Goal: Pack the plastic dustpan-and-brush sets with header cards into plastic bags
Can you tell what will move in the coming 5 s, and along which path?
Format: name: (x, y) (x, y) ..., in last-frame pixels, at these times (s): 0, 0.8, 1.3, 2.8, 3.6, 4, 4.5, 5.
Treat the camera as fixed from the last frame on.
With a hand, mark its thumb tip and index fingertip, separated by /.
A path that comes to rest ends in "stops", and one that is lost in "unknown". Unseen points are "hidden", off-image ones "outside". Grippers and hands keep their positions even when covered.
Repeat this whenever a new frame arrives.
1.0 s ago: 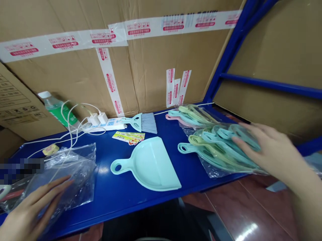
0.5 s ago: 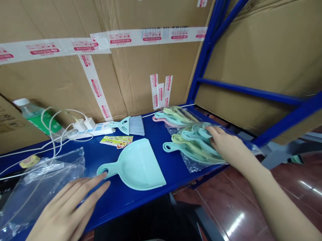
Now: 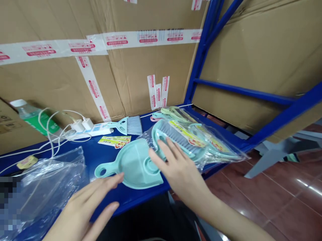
light blue dustpan: (175, 145) (106, 159) (74, 181) (65, 195) (99, 197) (112, 200) (131, 173) (124, 176)
light blue hand brush: (175, 139) (106, 154) (77, 175) (68, 190) (101, 192) (115, 194) (131, 165) (123, 170)
clear plastic bag: (194, 144) (118, 161) (84, 190) (81, 201) (108, 203) (96, 220) (35, 197) (36, 183)
yellow header card: (187, 134) (118, 147) (102, 159) (90, 152) stops
left hand: (110, 198)/(118, 168) (73, 180)/(86, 162) (24, 212)/(47, 187) (8, 226)/(28, 208) (68, 181)/(77, 181) (61, 191)/(53, 214) outside (43, 209)/(69, 189)
right hand: (162, 157)/(149, 150) (95, 170)/(87, 152) (105, 152)/(109, 153) (94, 166)/(99, 170) (108, 172)/(109, 166) (125, 168)/(124, 161) (139, 155)/(141, 149) (133, 158)/(134, 155)

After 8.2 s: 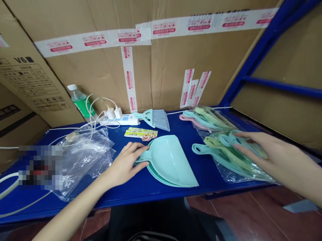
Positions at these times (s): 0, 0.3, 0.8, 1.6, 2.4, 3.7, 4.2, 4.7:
light blue dustpan: (169, 160) (175, 174) stops
light blue dustpan: (247, 144) (247, 143) (239, 148) (136, 165) (127, 163) (123, 176) (146, 176) (158, 163)
light blue hand brush: (246, 141) (246, 140) (241, 145) (135, 164) (126, 162) (115, 173) (133, 176) (148, 162)
clear plastic bag: (259, 144) (260, 144) (259, 152) (143, 170) (138, 168) (135, 182) (134, 196) (80, 164)
yellow header card: hidden hidden (243, 143) (150, 154) (141, 154) (140, 134) stops
left hand: (147, 161)/(150, 148) (145, 157)/(149, 147) (147, 168)/(155, 162) (109, 185)/(119, 167) (97, 183)/(107, 166) (85, 192)/(98, 174) (93, 168)/(89, 183) (34, 161)/(21, 150)
right hand: (232, 141)/(231, 140) (234, 145)/(231, 146) (247, 160)/(223, 157) (159, 145)/(154, 146) (139, 148)/(141, 155) (139, 153)/(139, 159) (157, 154)/(155, 153) (168, 148)/(170, 150)

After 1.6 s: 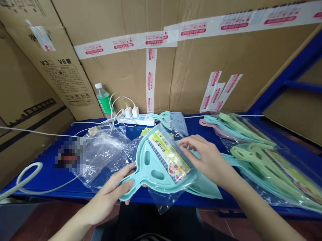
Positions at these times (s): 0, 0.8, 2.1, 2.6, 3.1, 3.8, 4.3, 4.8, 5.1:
light blue dustpan: (160, 164) (150, 161) (148, 173) (171, 177) (181, 166) (172, 152) (168, 143) (188, 166) (186, 165)
light blue hand brush: (161, 163) (151, 159) (147, 168) (168, 174) (180, 162) (172, 149) (180, 155) (177, 107) (168, 118)
clear plastic bag: (164, 171) (157, 168) (154, 181) (153, 194) (102, 155) stops
yellow header card: (169, 155) (159, 154) (157, 134) stops
left hand: (132, 179)/(137, 163) (122, 175)/(128, 161) (113, 182)/(120, 167) (119, 160)/(114, 174) (71, 146)/(61, 136) (152, 173)/(151, 166) (146, 169)/(146, 161) (162, 165)/(161, 162) (163, 161)/(161, 152)
right hand: (182, 147)/(176, 148) (162, 148)/(163, 156) (163, 153)/(162, 159) (185, 156)/(179, 155) (197, 152)/(195, 154) (166, 173)/(169, 176) (186, 166)/(192, 177) (176, 105)/(173, 106) (158, 122)/(159, 117)

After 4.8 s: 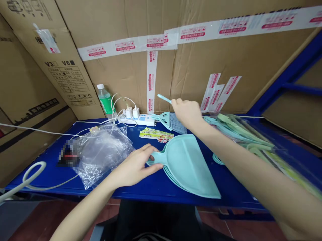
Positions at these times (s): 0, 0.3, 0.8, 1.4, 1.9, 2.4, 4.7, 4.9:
light blue dustpan: (186, 164) (184, 162) (194, 169) stops
light blue hand brush: (176, 107) (168, 118) (173, 119) (171, 118) stops
light green dustpan: (241, 129) (241, 129) (241, 129) (241, 129) (239, 126) (236, 126) (117, 162) (130, 161)
green brush with grey bristles: (242, 127) (242, 127) (242, 127) (242, 127) (241, 123) (237, 124) (116, 159) (130, 156)
clear plastic bag: (253, 131) (253, 131) (253, 131) (253, 131) (254, 126) (256, 129) (118, 177) (130, 173)
yellow header card: hidden hidden hidden hidden hidden (256, 125) (149, 133) (146, 140)
left hand: (161, 163)/(160, 160) (163, 160)/(160, 151) (164, 157)/(166, 150) (161, 153)/(166, 147) (169, 159)/(175, 153) (167, 163)/(177, 158) (88, 182)/(92, 168) (101, 177)/(105, 165)
right hand: (176, 106)/(173, 107) (158, 123)/(159, 117) (173, 119)/(172, 115) (231, 128)/(233, 124) (247, 134)/(236, 132) (239, 132)/(219, 123) (156, 131)/(150, 135) (156, 140)/(147, 137)

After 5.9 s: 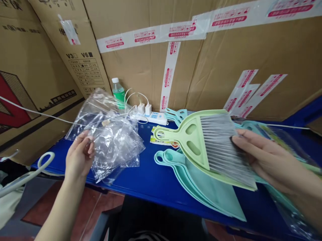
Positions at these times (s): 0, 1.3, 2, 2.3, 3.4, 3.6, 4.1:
light green dustpan: (209, 151) (184, 145) (186, 143) (186, 151) (220, 176) stops
green brush with grey bristles: (207, 144) (185, 141) (191, 152) (274, 119) (187, 115) (188, 115) (192, 117)
clear plastic bag: (103, 124) (116, 142) stops
left hand: (95, 137)/(89, 136) (166, 168)/(168, 153) (158, 170)/(165, 156) (155, 161)/(155, 151) (182, 166)/(192, 153) stops
right hand: (225, 135)/(225, 140) (181, 171)/(183, 170) (209, 174)/(221, 197) (314, 101)/outside (179, 129)/(177, 113) (180, 127)/(177, 115) (189, 128)/(178, 119)

